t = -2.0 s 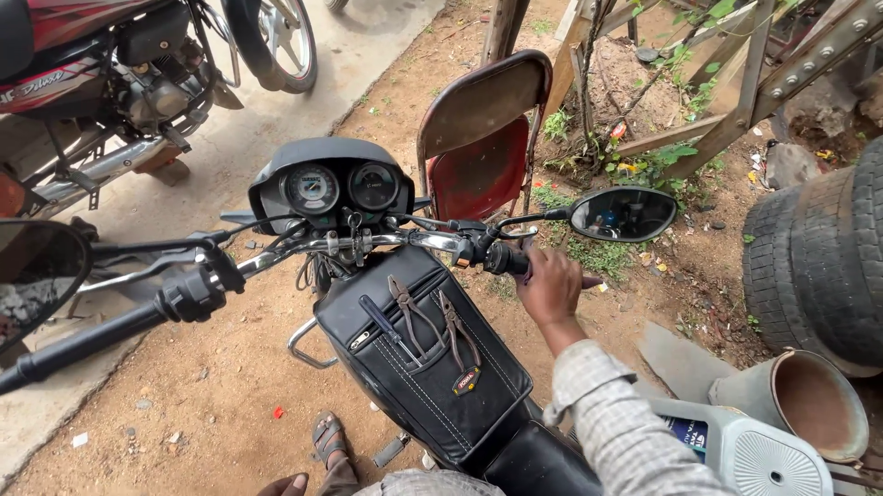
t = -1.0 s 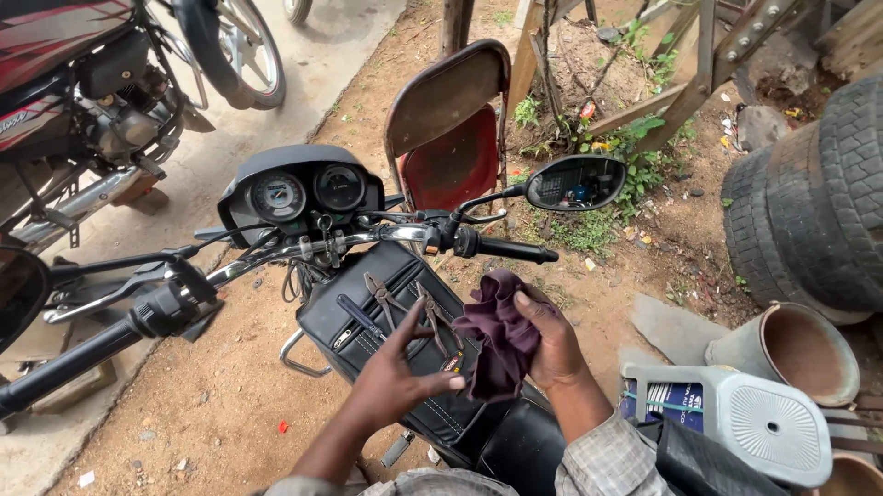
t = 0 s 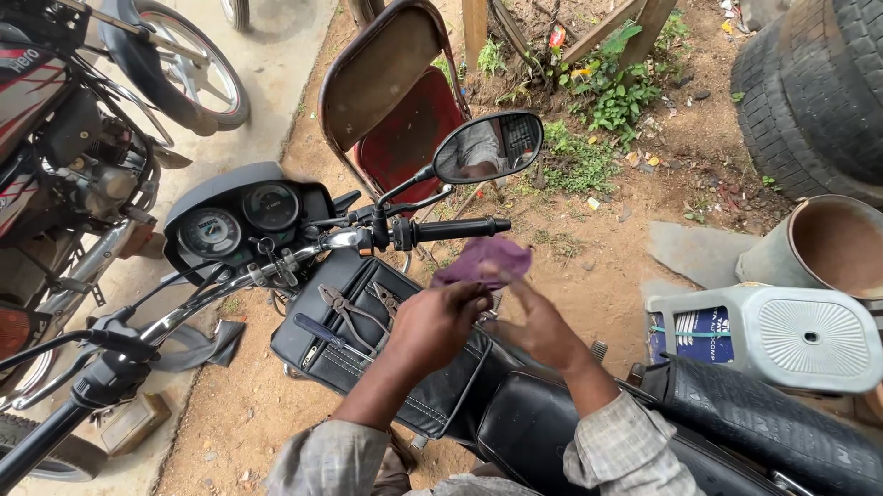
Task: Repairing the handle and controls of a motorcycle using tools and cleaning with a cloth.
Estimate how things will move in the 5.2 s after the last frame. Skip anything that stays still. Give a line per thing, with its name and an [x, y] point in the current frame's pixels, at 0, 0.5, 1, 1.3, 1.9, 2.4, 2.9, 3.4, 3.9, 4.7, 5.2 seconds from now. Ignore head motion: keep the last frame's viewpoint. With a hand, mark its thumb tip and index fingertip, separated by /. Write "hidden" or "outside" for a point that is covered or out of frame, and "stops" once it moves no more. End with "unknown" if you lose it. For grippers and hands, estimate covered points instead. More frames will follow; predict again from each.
purple cloth: [486, 263] [435, 224] [480, 266] [450, 250] [463, 237] [437, 253] [448, 252] [452, 269] [448, 269] [468, 259] [453, 208]
left hand: [474, 299]/[472, 291] [408, 254]/[401, 271] [425, 273]/[416, 279] [422, 290]/[416, 296] [427, 287]/[436, 300] [420, 294]/[432, 302] [430, 293]/[441, 304] [423, 278]/[433, 292] [417, 296]/[414, 304] [416, 304]/[414, 314] [416, 257]/[412, 268]
right hand: [510, 297]/[525, 251] [452, 200]/[455, 187] [438, 228]/[446, 228] [447, 232]/[445, 237] [457, 216]/[462, 224] [417, 209]/[425, 215] [419, 221]/[424, 224] [445, 245]/[451, 251] [425, 235]/[437, 238] [484, 241]/[474, 247] [467, 180]/[463, 187]

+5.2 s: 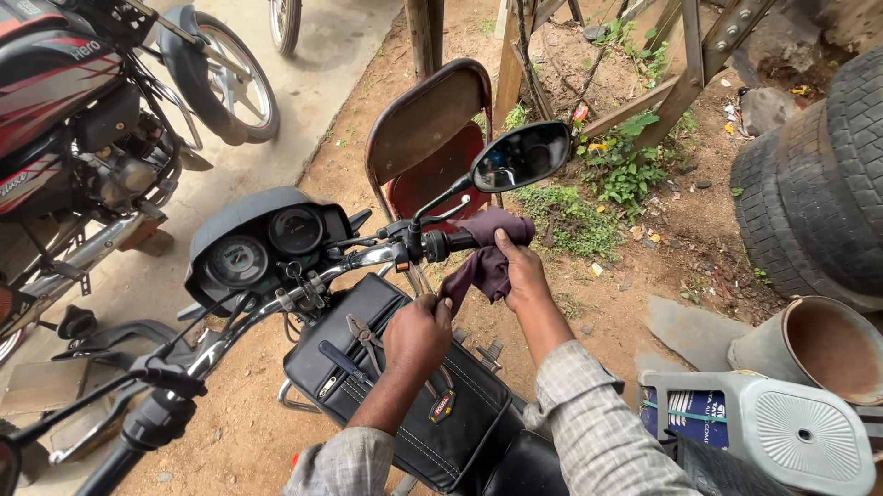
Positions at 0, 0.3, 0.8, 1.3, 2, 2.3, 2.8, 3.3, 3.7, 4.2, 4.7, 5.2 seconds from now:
purple cloth: [486, 256] [472, 213] [489, 257] [469, 326] [438, 285] [433, 282] [425, 244] [429, 257] [439, 278] [437, 294] [431, 278] [437, 270]
left hand: [447, 301]/[438, 310] [435, 277]/[427, 284] [420, 281]/[416, 284] [459, 283]/[450, 282] [430, 219]/[432, 209] [425, 221]/[420, 211] [407, 198]/[407, 201] [377, 181]/[383, 187] [400, 204]/[402, 209] [389, 185]/[391, 190] [394, 203]/[393, 209] [396, 195]/[399, 199]
right hand: [501, 231]/[493, 236] [484, 189]/[480, 206] [463, 343]/[463, 332] [453, 298]/[449, 291] [433, 239]/[429, 231] [433, 247]/[428, 240] [432, 279]/[428, 271] [431, 271]/[428, 267] [439, 282]/[431, 285] [435, 283]/[427, 296] [442, 307]/[442, 308] [448, 295]/[449, 292]

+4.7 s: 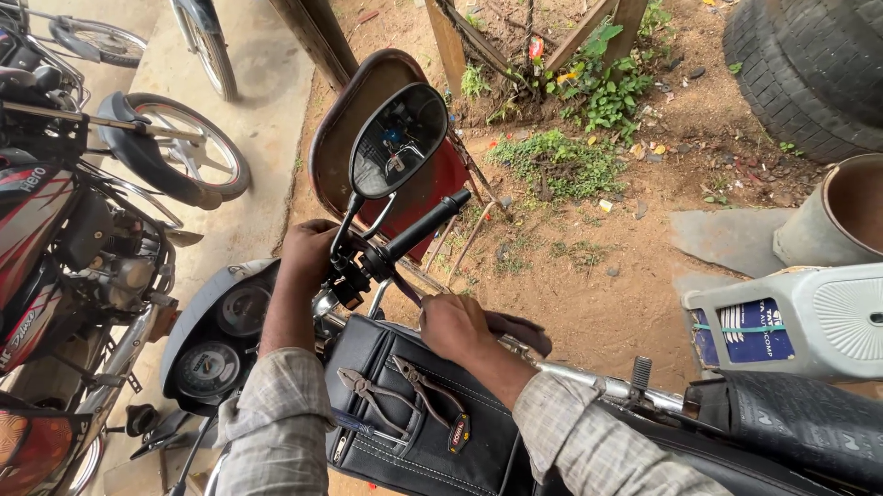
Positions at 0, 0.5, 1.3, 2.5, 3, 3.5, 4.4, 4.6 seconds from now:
purple cloth: [411, 292] [407, 287] [417, 287] [438, 368] outside outside outside outside
motorcycle handlebar with mirrors and gauges: [287, 350] [287, 350] [287, 350] [287, 350] [282, 365] [298, 362] [286, 365] [290, 370]
left hand: [346, 232]/[349, 238] [342, 225]/[348, 228] [351, 229]/[355, 231] [503, 396]/[503, 356] outside unknown
right hand: [431, 317]/[433, 317] [422, 311]/[424, 307] [429, 302]/[430, 300] [485, 363]/[458, 362] [428, 231]/[414, 192] [473, 272]/[471, 255] [487, 339]/[478, 324] [490, 316]/[480, 294]

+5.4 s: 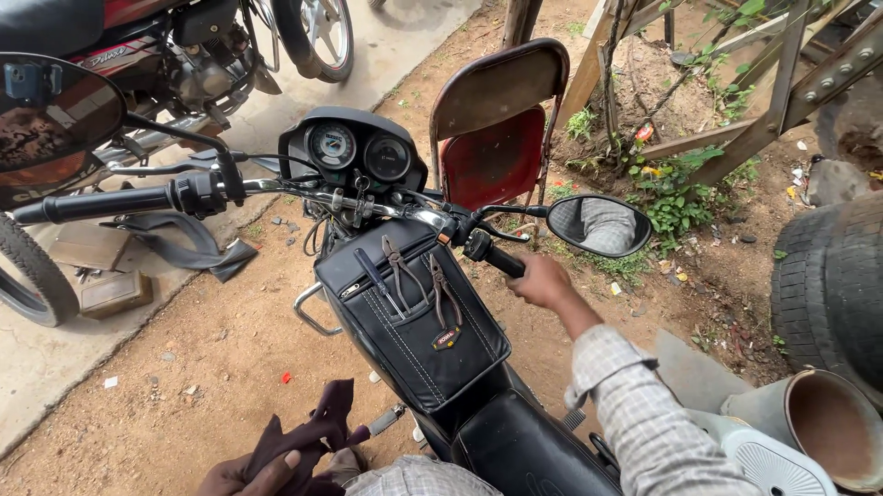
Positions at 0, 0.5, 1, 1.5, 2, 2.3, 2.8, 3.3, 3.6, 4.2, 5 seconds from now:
purple cloth: [306, 438] [298, 444] [308, 447] [330, 419] [518, 383] [483, 326] [482, 306] [500, 329] [523, 344] [499, 329] [506, 321]
motorcycle handlebar with mirrors and gauges: [348, 205] [347, 206] [344, 208] [336, 206] [336, 206] [336, 206] [321, 197] [334, 211] [335, 227] [334, 213] [331, 204]
left hand: [291, 448]/[290, 461] [291, 452]/[292, 463] [302, 451]/[301, 470] [330, 403]/[341, 420] [405, 330]/[414, 346] [415, 355]/[416, 358] [331, 408]/[335, 417] [297, 442]/[301, 448] [272, 458]/[278, 455] [336, 420]/[338, 422] [310, 416]/[314, 417]
right hand: [503, 294]/[502, 277] [506, 282]/[514, 245] [495, 292]/[497, 274] [443, 363]/[451, 317] [617, 357]/[585, 356] [533, 273]/[530, 258] [480, 268]/[498, 251] [490, 289]/[507, 273] [510, 296]/[525, 280] [483, 270]/[501, 260] [482, 286]/[480, 268]

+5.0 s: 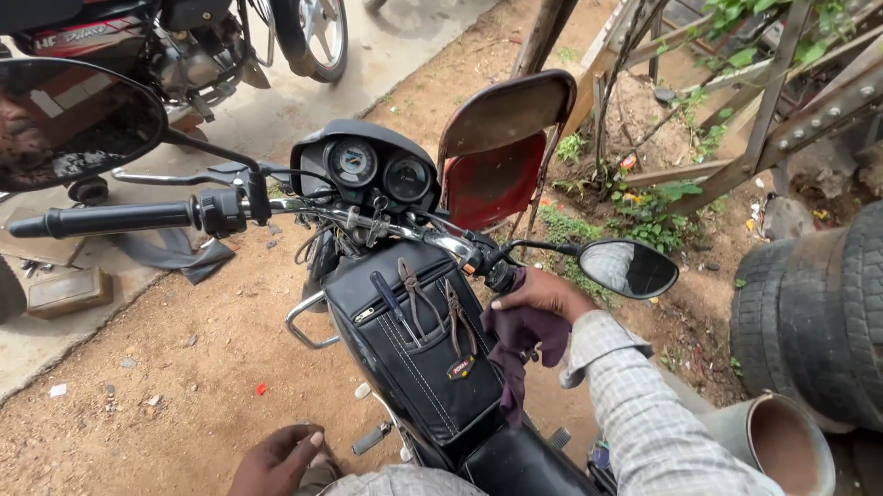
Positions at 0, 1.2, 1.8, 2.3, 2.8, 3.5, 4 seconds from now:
purple cloth: [521, 344] [520, 356] [538, 352] [539, 350] [519, 350] [512, 339] [558, 398]
motorcycle handlebar with mirrors and gauges: [364, 222] [368, 228] [381, 217] [384, 216] [378, 216] [362, 227] [366, 245]
left hand: [315, 439]/[316, 438] [384, 274]/[371, 276] [403, 196]/[384, 203] [394, 208]/[380, 209] [385, 210]/[381, 208] [327, 369]/[307, 348] [351, 492]/[335, 464]
right hand: [500, 309]/[495, 289] [517, 299]/[536, 289] [524, 328]/[523, 310] [524, 324]/[527, 306] [521, 311]/[532, 294] [514, 314]/[523, 291] [563, 394]/[568, 378]

